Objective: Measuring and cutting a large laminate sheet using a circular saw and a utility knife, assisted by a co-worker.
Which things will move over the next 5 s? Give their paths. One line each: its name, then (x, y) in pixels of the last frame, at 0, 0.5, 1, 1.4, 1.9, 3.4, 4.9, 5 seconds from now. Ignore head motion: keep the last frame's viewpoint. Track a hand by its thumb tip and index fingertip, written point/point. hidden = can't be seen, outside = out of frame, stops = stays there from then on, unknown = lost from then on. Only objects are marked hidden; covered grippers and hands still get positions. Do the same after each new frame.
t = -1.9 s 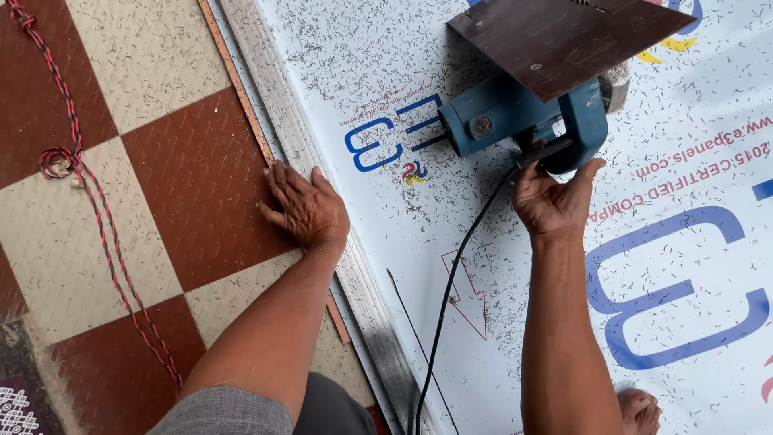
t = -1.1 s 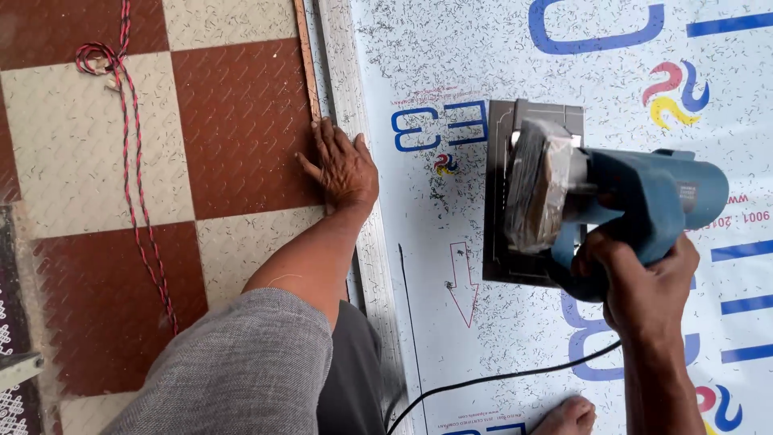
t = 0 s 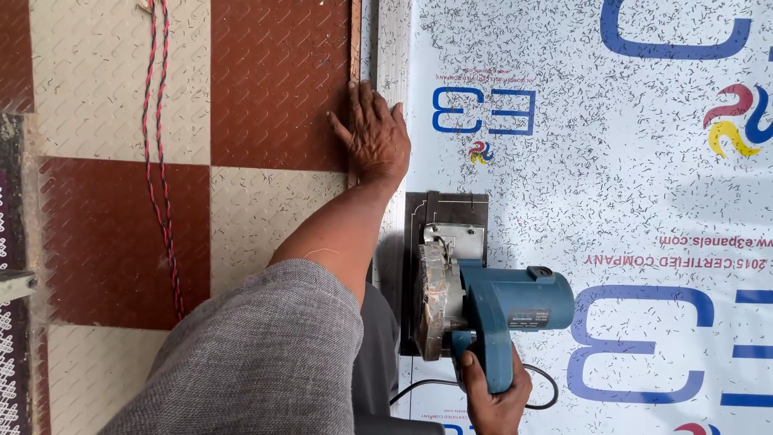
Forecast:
blue circular saw: (477, 296) (473, 290) (467, 271) (455, 245) (460, 187) (475, 44) outside outside
right hand: (468, 354)/(473, 350) (465, 350)/(470, 340) (464, 322)/(467, 322) (461, 290)/(456, 299) (464, 227)/(461, 236) (478, 47)/(477, 67) outside outside

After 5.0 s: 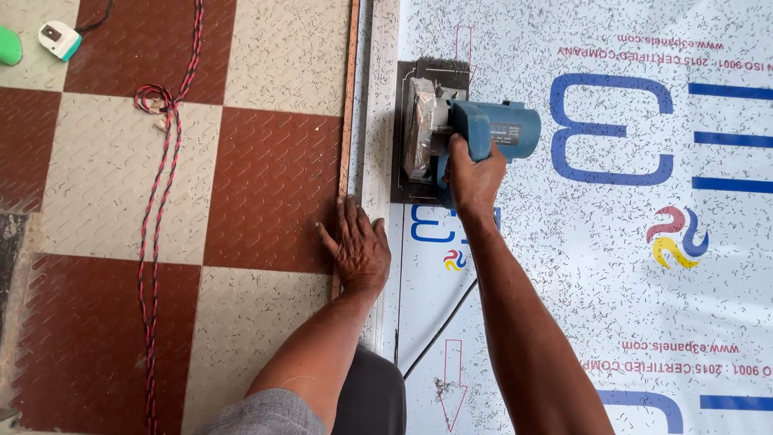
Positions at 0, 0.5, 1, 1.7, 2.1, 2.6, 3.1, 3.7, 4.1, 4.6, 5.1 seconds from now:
blue circular saw: (459, 133) (453, 133) (457, 122) (468, 118) (468, 114) (464, 106) (466, 66) (464, 5) outside outside outside
left hand: (379, 222)/(357, 206) (378, 222)/(352, 199) (374, 88)/(358, 78) (382, 72)/(367, 75) (382, 73)/(364, 68) (384, 79)/(360, 69) (383, 78)/(357, 63) (384, 73)/(358, 58) (384, 75)/(357, 63) (385, 77)/(357, 66) (387, 77)/(360, 69)
right hand: (455, 137)/(455, 145) (454, 134)/(453, 147) (455, 133)/(452, 145) (458, 152)/(460, 147) (457, 156)/(460, 154) (458, 140)/(458, 150) (459, 94)/(457, 105) (460, 21)/(458, 36) outside/(459, 4) outside outside

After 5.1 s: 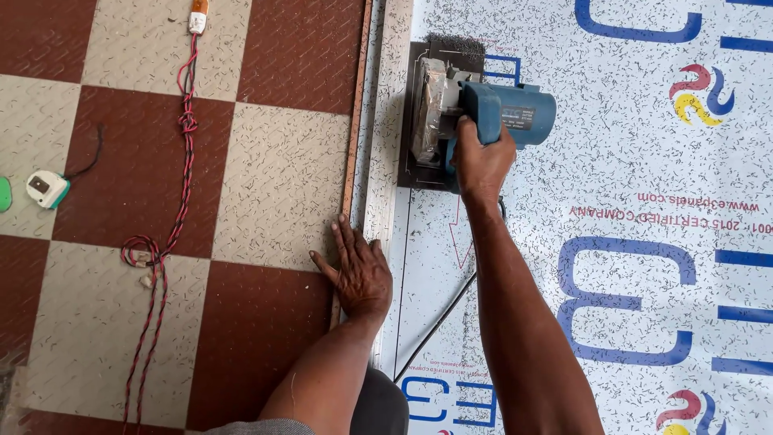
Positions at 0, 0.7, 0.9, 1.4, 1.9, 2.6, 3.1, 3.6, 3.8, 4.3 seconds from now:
blue circular saw: (469, 117) (471, 97) (471, 95) (477, 85) (450, 178) (476, 86) (478, 47) outside outside outside
left hand: (376, 244)/(349, 228) (372, 245)/(349, 226) (373, 225)/(353, 206) (387, 53)/(371, 53) (391, 53)/(374, 50) stops
right hand: (465, 119)/(464, 129) (463, 117)/(463, 123) (465, 117)/(465, 121) (465, 124)/(465, 127) (451, 221)/(445, 212) (464, 125)/(468, 127) (465, 82)/(467, 89) (474, 17)/(470, 29) outside/(472, 4) outside

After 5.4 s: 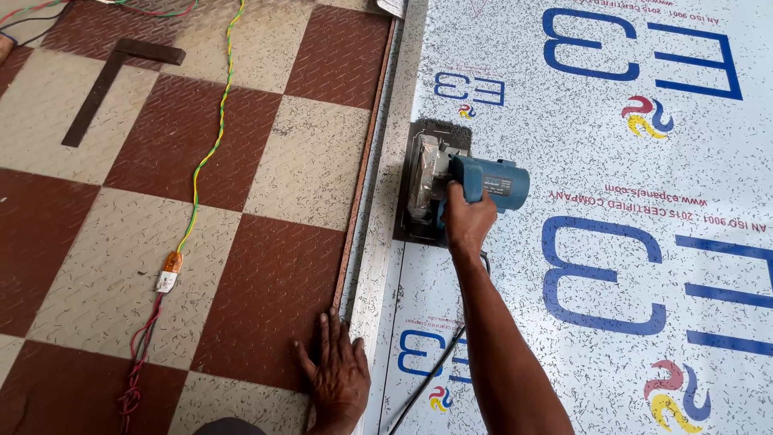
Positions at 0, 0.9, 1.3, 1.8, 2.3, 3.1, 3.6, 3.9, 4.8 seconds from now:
blue circular saw: (452, 184) (448, 180) (460, 171) (458, 152) (463, 117) (465, 60) (467, 58) (467, 56) (467, 92)
left hand: (359, 343)/(341, 322) (363, 326)/(341, 300) (388, 212)/(368, 197) (384, 208)/(366, 194) (384, 207)/(368, 196) (384, 213)/(366, 201) (382, 218)/(365, 207) (385, 211)/(367, 197) (399, 108)/(384, 107)
right hand: (453, 184)/(451, 193) (452, 175)/(451, 186) (459, 175)/(457, 187) (457, 171)/(456, 177) (461, 137)/(459, 146) (465, 66)/(463, 81) (466, 63)/(463, 75) (467, 65)/(465, 76) (466, 116)/(470, 115)

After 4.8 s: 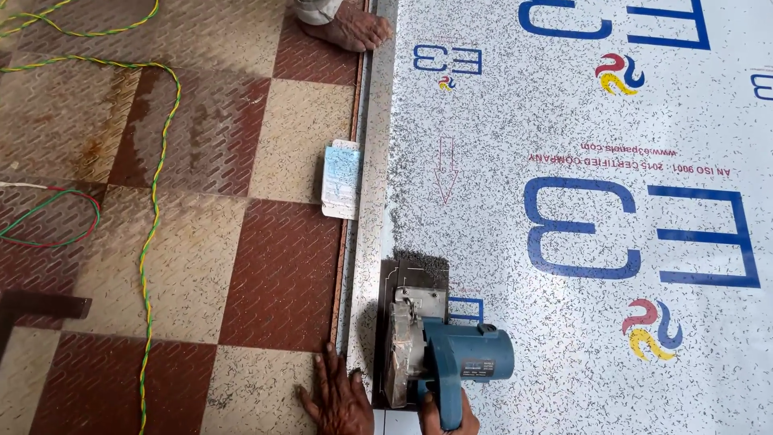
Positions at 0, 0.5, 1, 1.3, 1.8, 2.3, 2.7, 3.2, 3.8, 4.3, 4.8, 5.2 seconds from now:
blue circular saw: (435, 342) (440, 349) (434, 361) (442, 345) (434, 358) (433, 371) (434, 369) (438, 363) (438, 369) (436, 374) (439, 370) (439, 358)
left hand: (354, 372)/(337, 355) (354, 373)/(339, 353) (355, 372)/(339, 351) (357, 371)/(340, 350) (358, 378)/(339, 355) (358, 383)/(337, 358) (360, 381)/(337, 356) (363, 380)/(336, 355) (365, 380)/(341, 365) (366, 371)/(345, 369) (369, 371)/(351, 371) (367, 371)/(346, 362)
right hand: (435, 396)/(441, 381) (432, 401)/(437, 387) (437, 412)/(438, 396) (432, 394)/(439, 383) (431, 394)/(431, 391) (430, 403)/(428, 406) (430, 397)/(429, 396) (433, 390)/(432, 391) (430, 400)/(428, 399) (430, 401)/(429, 397) stops

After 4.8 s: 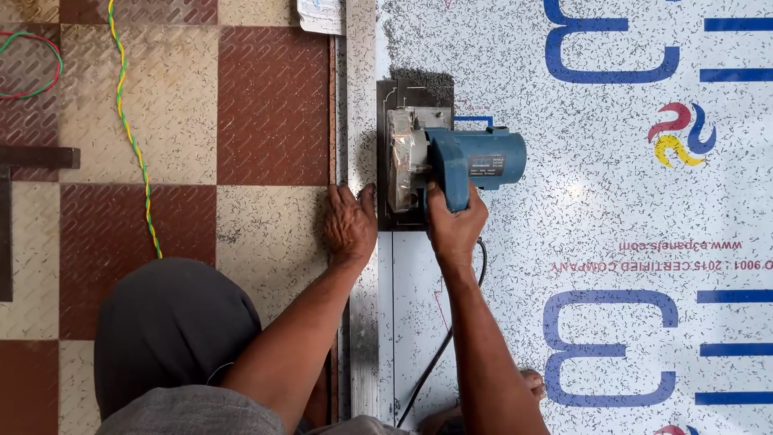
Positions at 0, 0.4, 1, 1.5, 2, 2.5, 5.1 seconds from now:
left hand: (370, 189)/(352, 194) (368, 189)/(346, 186) (369, 186)/(346, 182) (366, 194)/(348, 184) (368, 188)/(346, 184) (370, 189)/(347, 185) (310, 39)/(294, 41)
right hand: (435, 186)/(434, 186) (433, 186)/(434, 188) (432, 187)/(434, 182) (431, 191)/(432, 191) (430, 190)/(431, 190) (434, 186)/(437, 184) (353, 253)/(389, 225)

